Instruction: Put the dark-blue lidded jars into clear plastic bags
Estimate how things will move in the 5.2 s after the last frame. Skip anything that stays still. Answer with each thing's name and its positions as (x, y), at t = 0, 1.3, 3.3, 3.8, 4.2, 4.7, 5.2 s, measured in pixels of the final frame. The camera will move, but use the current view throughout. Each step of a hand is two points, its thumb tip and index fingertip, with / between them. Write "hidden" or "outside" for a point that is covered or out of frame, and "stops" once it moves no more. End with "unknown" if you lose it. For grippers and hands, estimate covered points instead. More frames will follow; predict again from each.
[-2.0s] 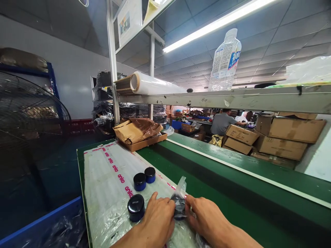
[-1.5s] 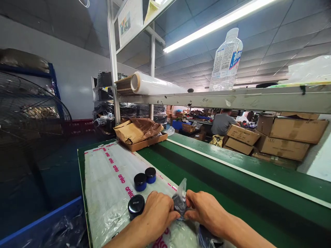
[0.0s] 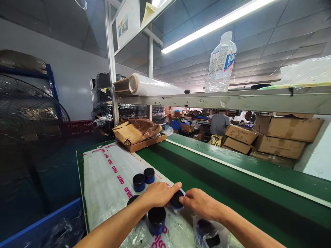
dark-blue lidded jar: (177, 201) (183, 209) hidden hidden (183, 226) stops
clear plastic bag: (177, 205) (183, 206) hidden hidden (183, 222) stops
clear plastic bag: hidden hidden hidden hidden hidden (174, 224) (162, 203)
right hand: (182, 200)/(191, 209) (197, 190)/(190, 188) unknown

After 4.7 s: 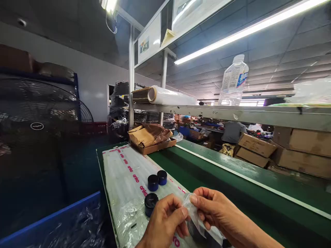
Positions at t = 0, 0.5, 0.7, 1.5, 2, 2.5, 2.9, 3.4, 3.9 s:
dark-blue lidded jar: (172, 217) (172, 217) (172, 217) (172, 217) (172, 217) (172, 217) (171, 218) (172, 219) (177, 204)
clear plastic bag: (192, 214) (178, 200) (175, 193) (171, 198) (172, 200) (171, 210) (172, 211) (173, 212) (178, 202)
left hand: (189, 207)/(185, 216) (162, 204)/(169, 201) (160, 197)/(168, 192) (159, 197)/(163, 197) (161, 199)/(167, 197) (157, 209)/(167, 207) (158, 215)/(165, 222) (163, 215)/(165, 225) (165, 201)/(171, 199)
right hand: (190, 195)/(195, 206) (193, 194)/(184, 195) (186, 184)/(182, 185) (185, 193)/(181, 195) (182, 198)/(178, 199) (184, 210)/(183, 216) (181, 225)/(183, 223) (179, 225)/(181, 227) (187, 190)/(187, 197)

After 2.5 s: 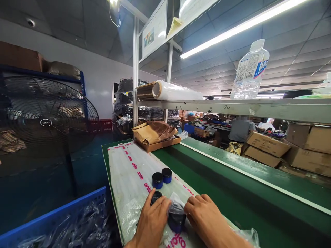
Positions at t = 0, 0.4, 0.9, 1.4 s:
dark-blue lidded jar: (177, 218) (177, 218) (177, 219) (183, 204)
clear plastic bag: (177, 209) (177, 211) (178, 212) (183, 201)
left hand: (162, 208)/(173, 206) (163, 214)/(170, 222) (168, 214)/(170, 225) (170, 200)/(176, 198)
right hand: (190, 211)/(189, 217) (186, 225)/(189, 223) (184, 225)/(187, 227) (193, 189)/(193, 197)

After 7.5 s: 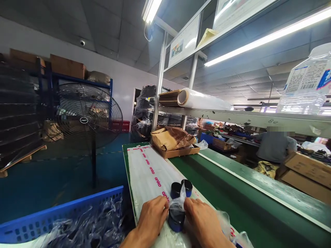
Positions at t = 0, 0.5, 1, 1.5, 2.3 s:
dark-blue lidded jar: (176, 218) (175, 217) (176, 217) (188, 218) (193, 225)
clear plastic bag: (178, 204) (177, 208) (178, 210) (187, 214) (188, 222)
left hand: (163, 209)/(168, 211) (163, 219)/(167, 226) (162, 224)/(167, 226) (176, 206)/(175, 200) outside/(182, 199)
right hand: (194, 208)/(188, 214) (190, 223)/(185, 226) (187, 227)/(182, 230) (202, 202)/(196, 204) (203, 214)/(198, 210)

